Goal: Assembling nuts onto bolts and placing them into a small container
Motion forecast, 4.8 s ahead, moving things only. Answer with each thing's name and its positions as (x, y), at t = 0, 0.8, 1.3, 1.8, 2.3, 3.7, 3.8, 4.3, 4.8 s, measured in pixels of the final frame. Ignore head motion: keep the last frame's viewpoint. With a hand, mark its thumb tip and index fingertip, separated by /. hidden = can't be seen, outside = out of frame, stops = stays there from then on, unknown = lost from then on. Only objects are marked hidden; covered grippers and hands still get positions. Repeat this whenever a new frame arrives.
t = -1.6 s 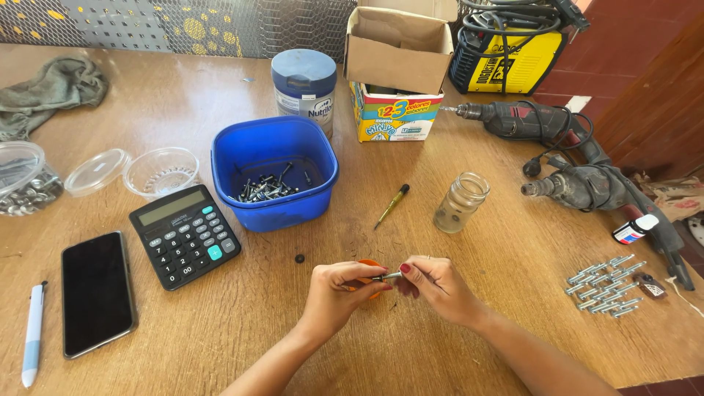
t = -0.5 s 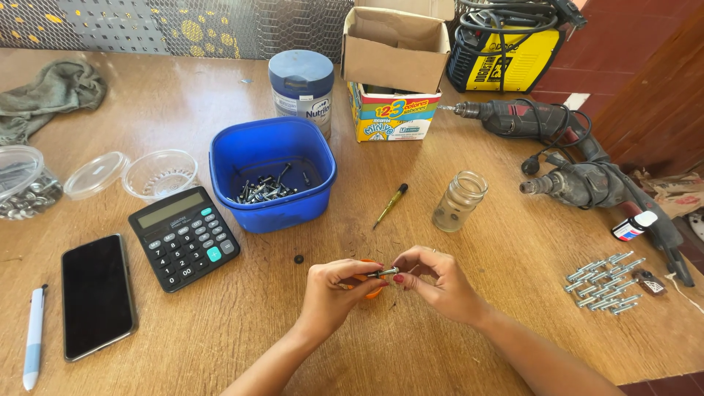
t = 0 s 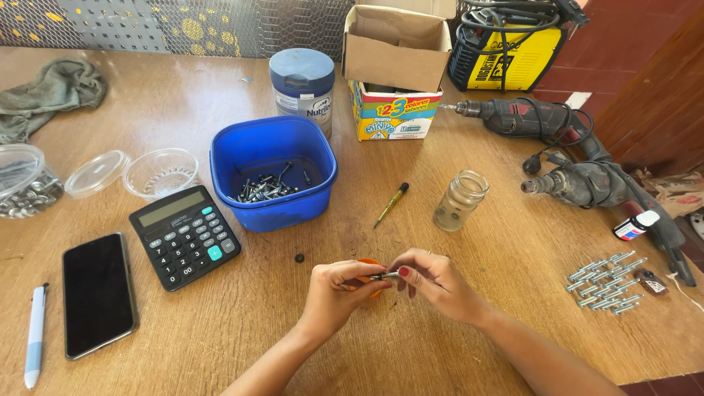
right hand: (400, 272)/(389, 273) (403, 270)/(398, 286) (400, 274)/(395, 278) (398, 279)/(393, 266) (395, 283)/(393, 264) (398, 277)/(394, 268) (398, 277)/(394, 270) (398, 280)/(394, 269) (401, 273)/(401, 293)

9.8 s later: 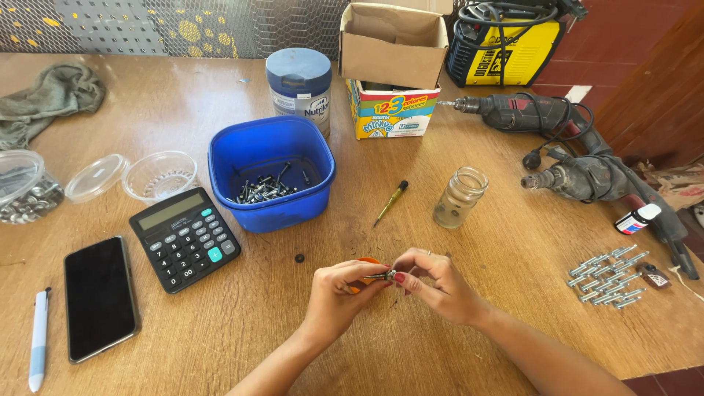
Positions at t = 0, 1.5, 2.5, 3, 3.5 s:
left hand: (389, 284)/(390, 272) (396, 291)/(392, 278) (389, 284)/(390, 272) (394, 290)/(393, 278) (389, 285)/(384, 257)
right hand: (397, 279)/(390, 274) (397, 279)/(397, 292) (393, 282)/(388, 276) (395, 276)/(397, 292) (395, 282)/(389, 275)

